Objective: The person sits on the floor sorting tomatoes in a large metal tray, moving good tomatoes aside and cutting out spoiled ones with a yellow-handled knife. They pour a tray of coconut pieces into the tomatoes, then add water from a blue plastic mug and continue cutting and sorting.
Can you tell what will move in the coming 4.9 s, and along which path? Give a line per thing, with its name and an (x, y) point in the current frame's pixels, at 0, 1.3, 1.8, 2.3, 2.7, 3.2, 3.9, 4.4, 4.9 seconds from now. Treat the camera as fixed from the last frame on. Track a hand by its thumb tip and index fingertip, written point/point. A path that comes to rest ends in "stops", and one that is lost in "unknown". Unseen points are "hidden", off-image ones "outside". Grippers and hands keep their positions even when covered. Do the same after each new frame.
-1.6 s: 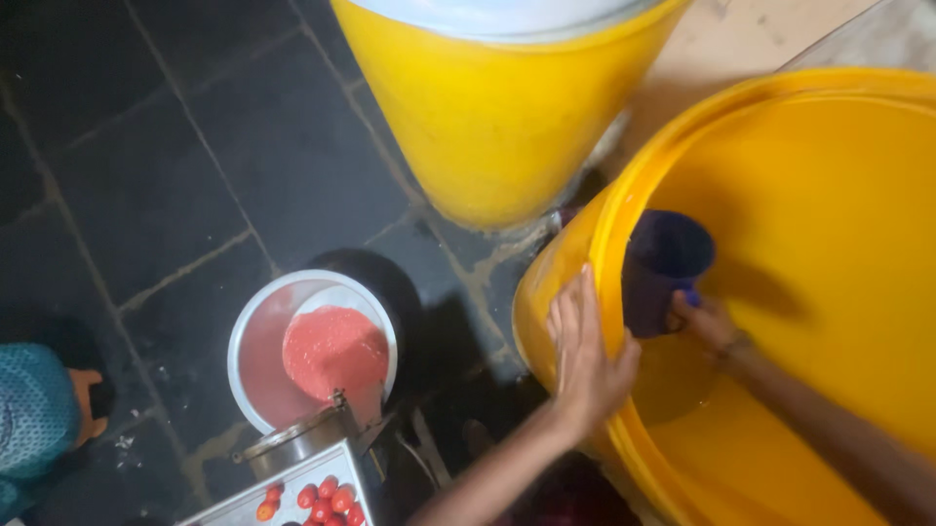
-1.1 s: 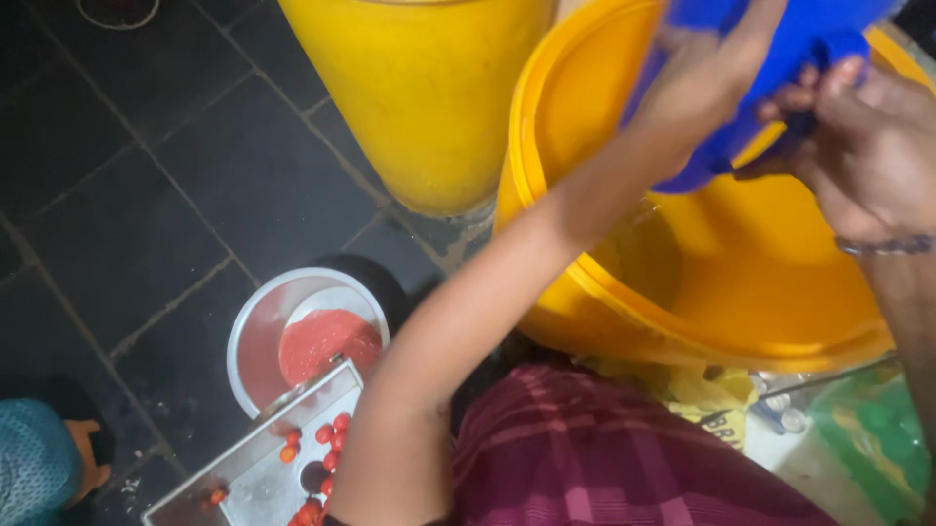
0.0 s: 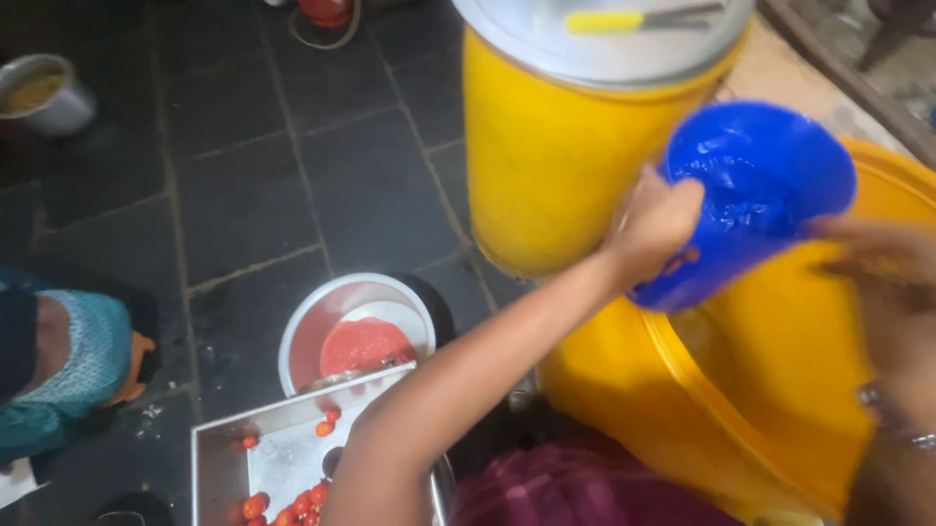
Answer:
blue plastic mug: (746, 197) outside outside outside outside outside outside outside outside
yellow-handled knife: (641, 20) hidden (328, 466) (355, 454) outside outside outside outside (408, 517)
left hand: (690, 187)/(669, 187) outside outside outside outside outside outside outside outside

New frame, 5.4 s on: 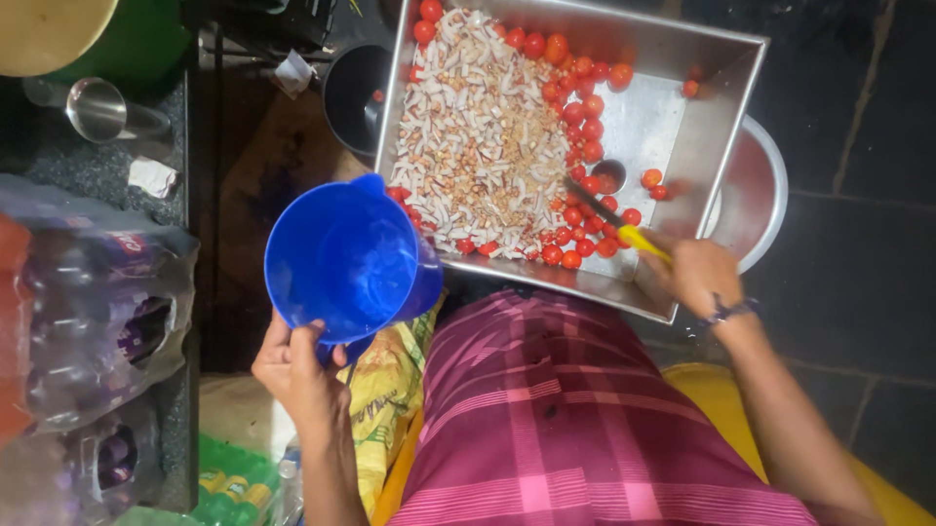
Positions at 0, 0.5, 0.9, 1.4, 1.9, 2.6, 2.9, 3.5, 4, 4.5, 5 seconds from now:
blue plastic mug: (351, 263) (368, 278) (390, 282) (395, 286) (393, 282) (378, 347) (400, 357) (401, 279) (402, 251) (397, 246) (386, 282)
yellow-handled knife: (617, 224) (679, 198) (659, 186) (635, 172) (611, 157) hidden hidden (650, 167) (662, 199) (675, 195) (687, 171)
left hand: (314, 321)/(310, 291) (337, 331)/(323, 294) (360, 337)/(339, 296) (367, 340)/(341, 302) (363, 340)/(352, 305) (354, 411)/(350, 386) (377, 411)/(369, 387) (396, 316)/(344, 272) (404, 239)/(366, 218) (397, 232)/(357, 202) (388, 272)/(345, 253)
right hand: (648, 254)/(654, 232) (696, 236)/(700, 211) (622, 191)/(625, 191) (606, 177)/(612, 179) (673, 186)/(658, 172) (630, 190)/(633, 194) (639, 172)/(633, 170) (685, 208)/(681, 182) (695, 248)/(692, 218) (699, 236)/(706, 213) (719, 216)/(716, 193)

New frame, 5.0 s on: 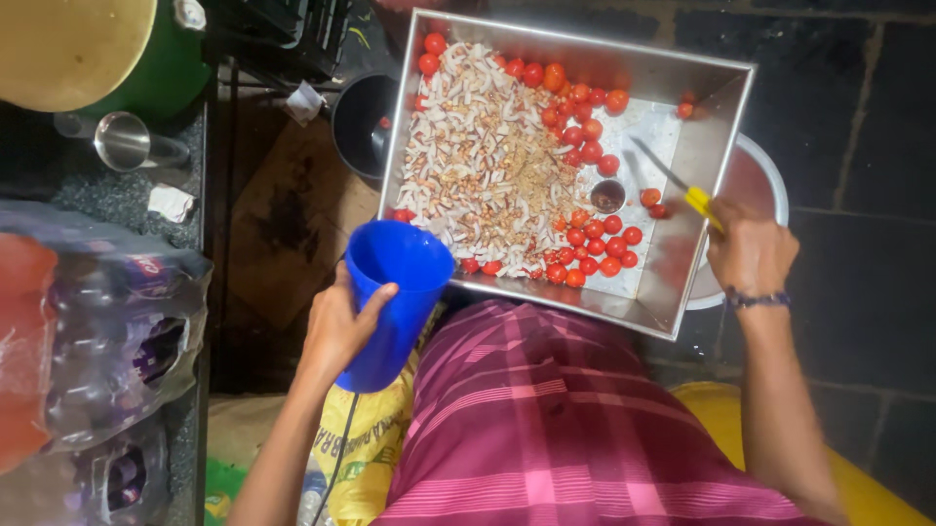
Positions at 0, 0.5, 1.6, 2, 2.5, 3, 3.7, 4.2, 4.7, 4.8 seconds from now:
blue plastic mug: (392, 297) (375, 297) (414, 360) (421, 364) (398, 353) (383, 319) (384, 322) stops
yellow-handled knife: (682, 186) (621, 193) (701, 216) (694, 187) (684, 147) (697, 216) (687, 221) (669, 250) (661, 229) (668, 208)
left hand: (394, 286)/(353, 269) (351, 339)/(318, 303) (403, 371)/(401, 377) (412, 376)/(419, 384) (398, 366)/(402, 372) (383, 331)/(390, 335) (388, 335)/(392, 338) stops
right hand: (714, 228)/(711, 206) (670, 227)/(654, 200) (738, 255)/(734, 239) (610, 215)/(617, 215) (744, 183)/(719, 171) (744, 258)/(726, 242) (730, 270)/(714, 246) (695, 287)/(701, 264) (697, 259)/(684, 240) (704, 255)/(690, 238)

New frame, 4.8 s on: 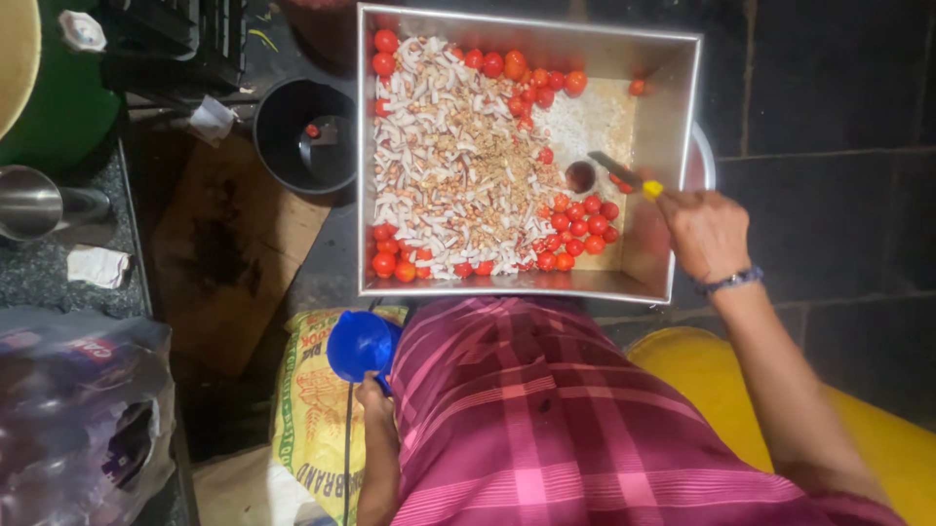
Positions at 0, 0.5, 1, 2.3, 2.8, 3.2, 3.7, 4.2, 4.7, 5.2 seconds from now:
blue plastic mug: (363, 348) (355, 354) (356, 361) (362, 353) (369, 357) (371, 365) (368, 367) (372, 367) (402, 383) (430, 380)
yellow-handled knife: (633, 178) (634, 105) (616, 140) (611, 218) (653, 253) (634, 194) (581, 197) (641, 176) (615, 176) (586, 176)
left hand: (371, 357)/(374, 361) (365, 365)/(367, 366) (366, 370)/(370, 372) (372, 364)/(378, 367) (378, 367)/(382, 370) (383, 376)/(386, 381) (379, 378)/(383, 381) (381, 377)/(386, 380) (408, 392)/(413, 392) (436, 386)/(443, 385)
right hand: (673, 217)/(658, 204) (679, 143)/(666, 129) (668, 156)/(654, 147) (644, 245)/(647, 243) (698, 279)/(679, 262) (683, 216)/(665, 200) (630, 227)/(621, 212) (704, 209)/(676, 188) (585, 181)/(593, 186) (652, 185)/(631, 174)

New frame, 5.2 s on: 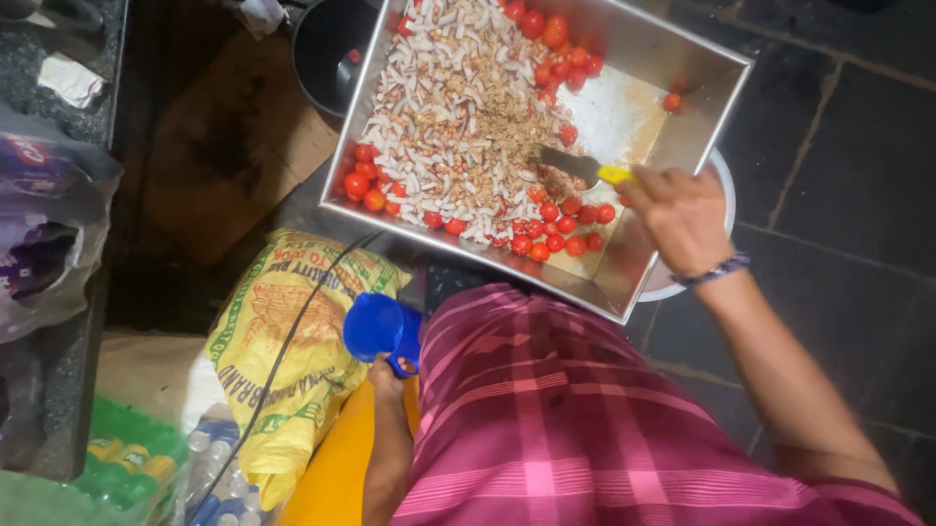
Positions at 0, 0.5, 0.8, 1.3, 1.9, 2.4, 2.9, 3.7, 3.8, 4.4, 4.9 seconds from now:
blue plastic mug: (382, 332) (386, 313) (386, 319) (389, 339) (357, 300) (317, 269) (321, 274) (324, 294) (327, 290) (323, 290) (322, 297)
yellow-handled knife: (591, 169) (641, 197) (610, 161) (647, 91) (645, 161) (612, 130) (615, 138) (617, 187) (618, 180) (627, 135) (672, 196)
left hand: (385, 339)/(392, 341) (383, 322)/(390, 325) (385, 329)/(391, 331) (390, 347)/(397, 349) (358, 312)/(363, 316) (318, 281)/(324, 285) (324, 287)/(328, 291) (328, 303)/(334, 306) (329, 302)/(336, 306) (327, 300)/(332, 305) (328, 308)/(332, 312)
right hand: (652, 199)/(636, 182) (694, 231)/(673, 211) (671, 199)/(652, 183) (713, 131)/(693, 118) (697, 185)/(681, 165) (665, 181)/(644, 156) (666, 197)/(662, 175) (644, 208)/(648, 207) (616, 186)/(620, 192) (668, 174)/(657, 150) (699, 228)/(701, 208)

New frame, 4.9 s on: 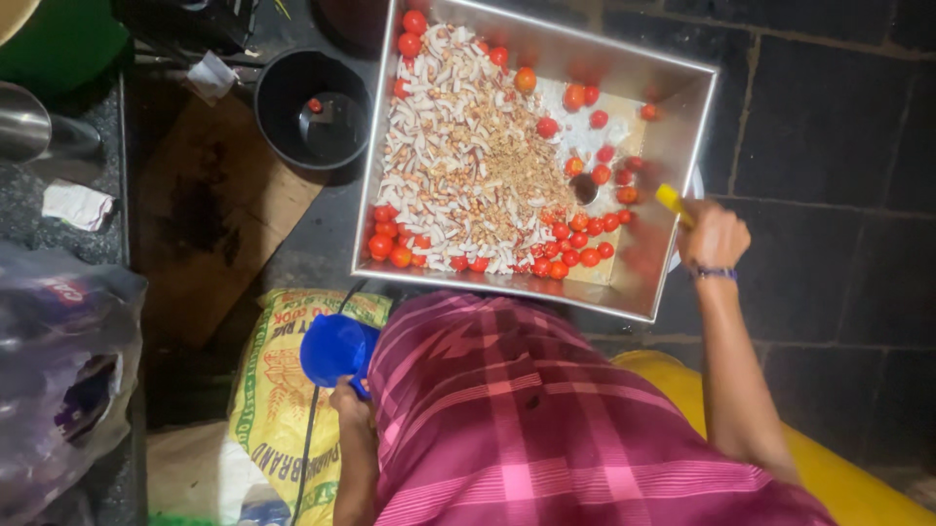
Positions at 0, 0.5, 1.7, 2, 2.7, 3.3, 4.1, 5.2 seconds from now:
blue plastic mug: (338, 352) (334, 345) (344, 355) (346, 361) (351, 347) (381, 362) (406, 361) (356, 346)
yellow-handled knife: (658, 191) (616, 195) (554, 171) (599, 136) (656, 188) (660, 164) (666, 132) (616, 198)
left hand: (346, 362)/(351, 365) (342, 354)/(346, 356) (348, 366)/(354, 368) (351, 372)/(357, 374) (353, 358)/(359, 359) (377, 371)/(382, 370) (406, 368)/(412, 368) (359, 354)/(365, 357)
right hand: (689, 216)/(687, 197) (639, 200)/(635, 200) (586, 204)/(588, 181) (631, 173)/(640, 153) (698, 225)/(684, 209) (578, 196)/(581, 201) (693, 170)/(695, 146) (647, 210)/(642, 206)

